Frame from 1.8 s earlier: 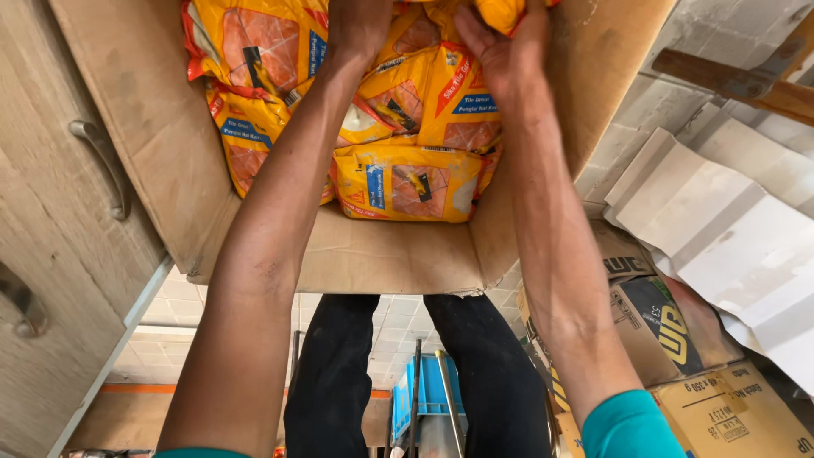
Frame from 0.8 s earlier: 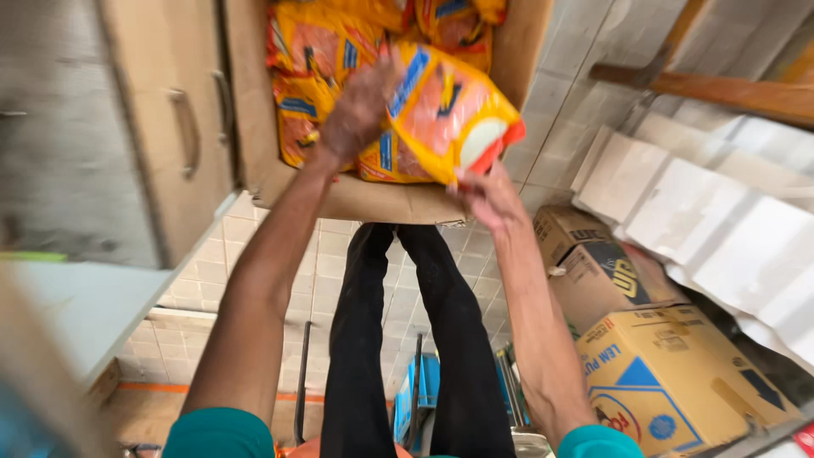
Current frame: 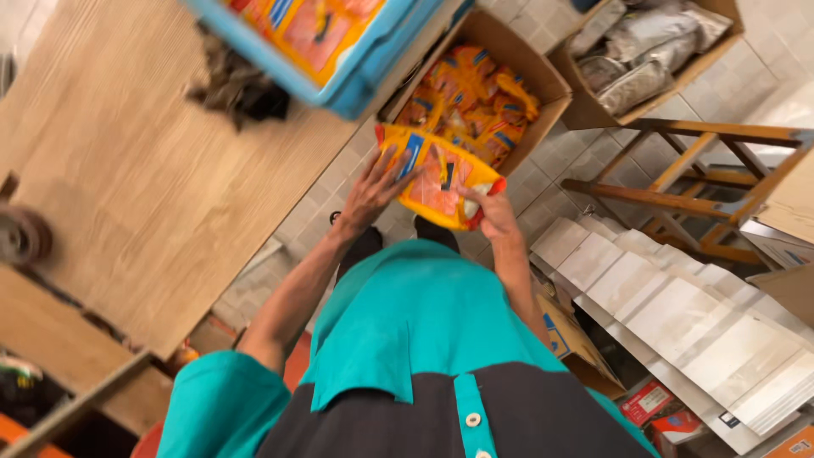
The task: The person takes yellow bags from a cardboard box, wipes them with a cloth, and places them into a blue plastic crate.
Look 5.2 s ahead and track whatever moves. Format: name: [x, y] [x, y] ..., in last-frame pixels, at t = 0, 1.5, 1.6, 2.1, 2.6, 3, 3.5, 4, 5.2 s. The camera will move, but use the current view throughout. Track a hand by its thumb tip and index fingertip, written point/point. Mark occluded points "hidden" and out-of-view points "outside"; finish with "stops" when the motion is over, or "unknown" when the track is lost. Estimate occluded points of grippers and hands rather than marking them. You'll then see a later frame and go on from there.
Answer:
yellow tile grout bag: [439, 177] [236, 155] [230, 159] [229, 161] [231, 162] [242, 164] [241, 160] [244, 164] [237, 160]
brown wiping cloth: [238, 84] [238, 84] [238, 84] [238, 84] [231, 126] [195, 124] [185, 142] [198, 142] [204, 94]
left hand: [404, 183]/[422, 171] [235, 150]/[222, 125] [238, 148]/[217, 125] [244, 149]/[211, 128] [270, 181]/[246, 172] [280, 191]/[251, 177] [283, 190]/[256, 178] [282, 191]/[254, 177] [272, 179]/[238, 162]
right hand: [453, 191]/[463, 172] [263, 169]/[246, 133] [239, 166]/[224, 139] [248, 141]/[232, 117] [270, 148]/[233, 118] [220, 156]/[186, 136] [212, 177]/[187, 158] [228, 171]/[197, 156] [225, 112]/[213, 109]

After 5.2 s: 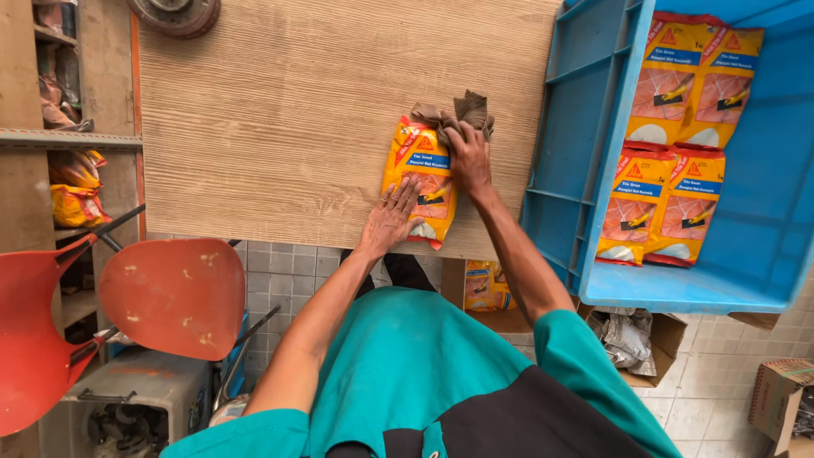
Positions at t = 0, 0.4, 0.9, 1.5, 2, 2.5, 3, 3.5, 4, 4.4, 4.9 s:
yellow tile grout bag: [421, 182] [421, 186] [422, 180] [420, 187] [423, 184] [419, 188] [423, 182] [427, 173] [429, 170] [423, 176] [424, 161]
brown wiping cloth: [458, 121] [463, 129] [472, 120] [435, 131] [438, 112] [434, 123] [427, 154] [424, 199] [425, 188] [461, 191] [442, 198]
left hand: [426, 221]/[421, 185] [450, 205]/[446, 164] [449, 204]/[448, 165] [446, 201]/[439, 177] [449, 200]/[440, 176] [434, 213]/[423, 187] [436, 216]/[424, 189] [402, 140]/[413, 117] [421, 154]/[431, 124] [422, 189]/[427, 152] [422, 171]/[425, 137]
right hand: [449, 142]/[445, 129] [457, 147]/[449, 138] [469, 139]/[455, 129] [431, 141]/[417, 133] [422, 136]/[409, 121] [414, 153]/[405, 137] [416, 176]/[403, 169] [426, 212]/[398, 199] [411, 217]/[396, 201] [441, 214]/[429, 199] [418, 230]/[406, 217]

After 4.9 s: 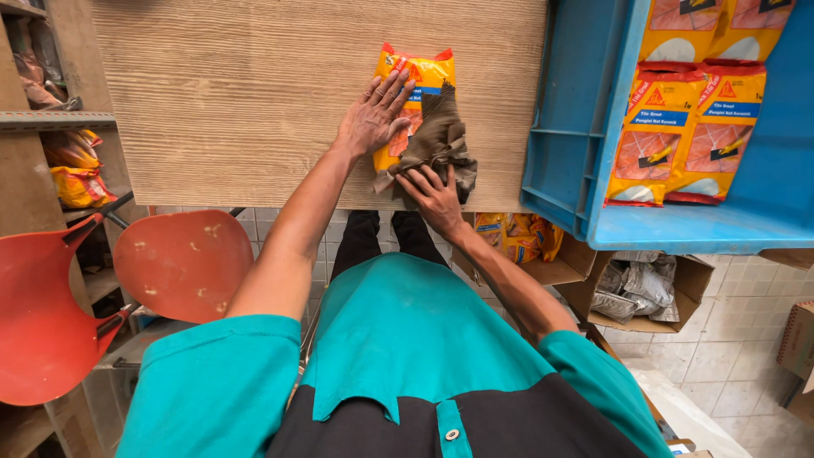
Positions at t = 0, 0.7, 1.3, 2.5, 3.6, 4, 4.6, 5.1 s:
brown wiping cloth: [435, 150] [458, 181] [458, 123] [412, 128] [491, 131] [491, 131] [491, 131] [436, 125]
left hand: [411, 122]/[412, 83] [410, 124]/[412, 86] [407, 152]/[403, 114] [390, 180]/[358, 125] [431, 104]/[450, 106] [427, 101]/[444, 104] [364, 109]/[407, 103] [405, 151]/[407, 112]
right hand: [411, 186]/[396, 174] [438, 197]/[430, 187] [453, 143]/[439, 102] [398, 137]/[381, 119] [430, 165]/[448, 165] [413, 156]/[432, 161] [386, 172]/[393, 142] [443, 135]/[449, 124]

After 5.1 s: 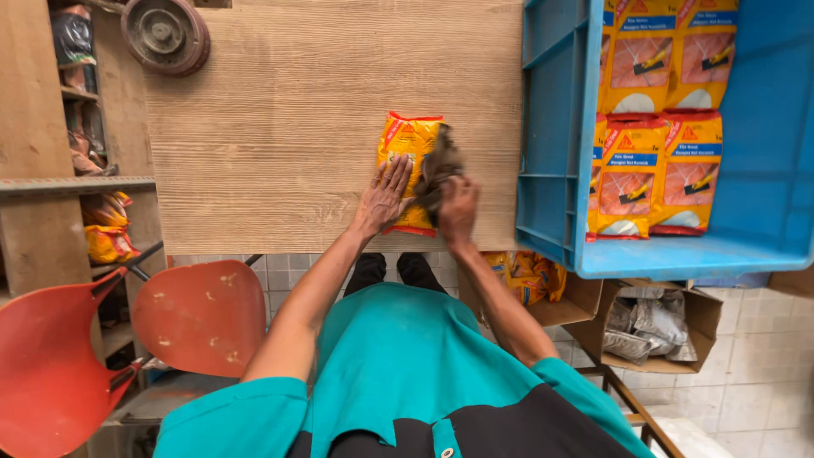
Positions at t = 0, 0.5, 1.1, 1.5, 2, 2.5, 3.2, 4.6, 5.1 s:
brown wiping cloth: [439, 174] [419, 149] [423, 148] [430, 151] [415, 132] [400, 132] [442, 145] [427, 160] [487, 177]
left hand: [411, 198]/[412, 165] [421, 201]/[413, 174] [422, 201]/[410, 180] [423, 203]/[412, 177] [420, 204]/[413, 175] [418, 199]/[413, 171] [419, 204]/[411, 170] [388, 174]/[390, 148] [387, 190]/[378, 157]
right hand: [445, 183]/[450, 173] [421, 149]/[419, 135] [423, 142]/[414, 122] [423, 145]/[419, 131] [405, 125]/[403, 114] [384, 131]/[381, 128] [441, 143]/[443, 121] [420, 152]/[425, 136] [480, 175]/[484, 157]

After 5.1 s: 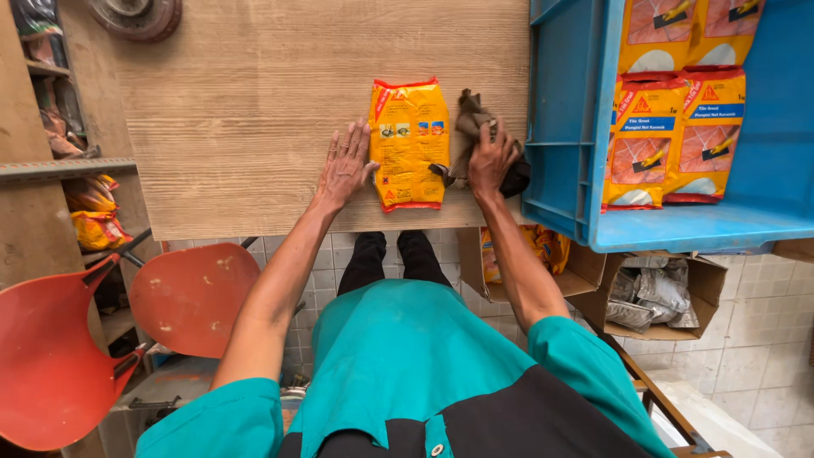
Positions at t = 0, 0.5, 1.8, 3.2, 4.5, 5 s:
yellow tile grout bag: [410, 144] [409, 144] [385, 131] [396, 134] stops
left hand: [380, 162]/[369, 126] [382, 158]/[376, 127] [337, 153]/[348, 104] [392, 117]/[382, 121] [385, 165]/[372, 161] [378, 156]/[370, 163]
right hand: [479, 144]/[483, 123] [470, 155]/[471, 137] [351, 186]/[363, 153] [409, 122]/[419, 113] [408, 152]/[420, 156] [408, 163]/[425, 164]

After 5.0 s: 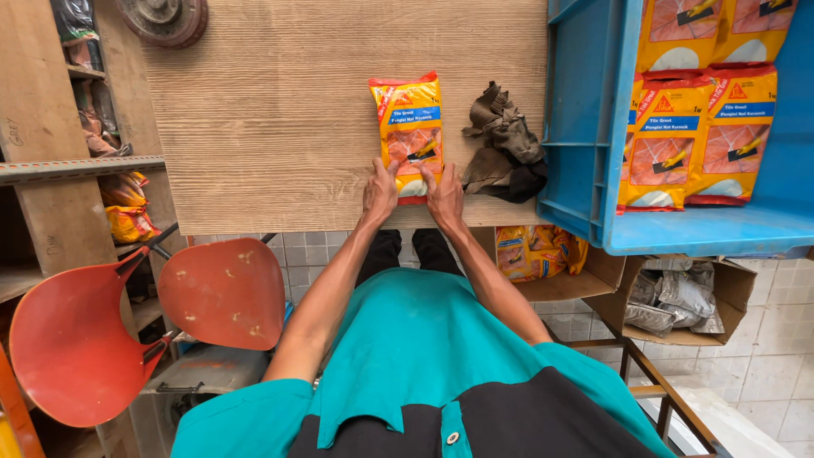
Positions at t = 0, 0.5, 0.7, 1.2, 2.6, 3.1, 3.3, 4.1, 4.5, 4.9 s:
left hand: [393, 161]/[386, 167] [389, 97]/[378, 104] [395, 98]/[379, 98] [393, 98]/[387, 88] [421, 136]/[422, 108] [413, 147]/[413, 120] [428, 135]/[425, 107] [417, 117]/[418, 86] [405, 120]/[402, 92] [393, 163]/[381, 138]
right hand: [422, 168]/[439, 168] [414, 106]/[440, 105] [416, 101]/[439, 93] [433, 93]/[436, 103] [419, 171]/[427, 146] [426, 170]/[427, 146] [434, 169]/[435, 144] [432, 171]/[437, 144] [410, 108]/[425, 81] [410, 168]/[436, 144]

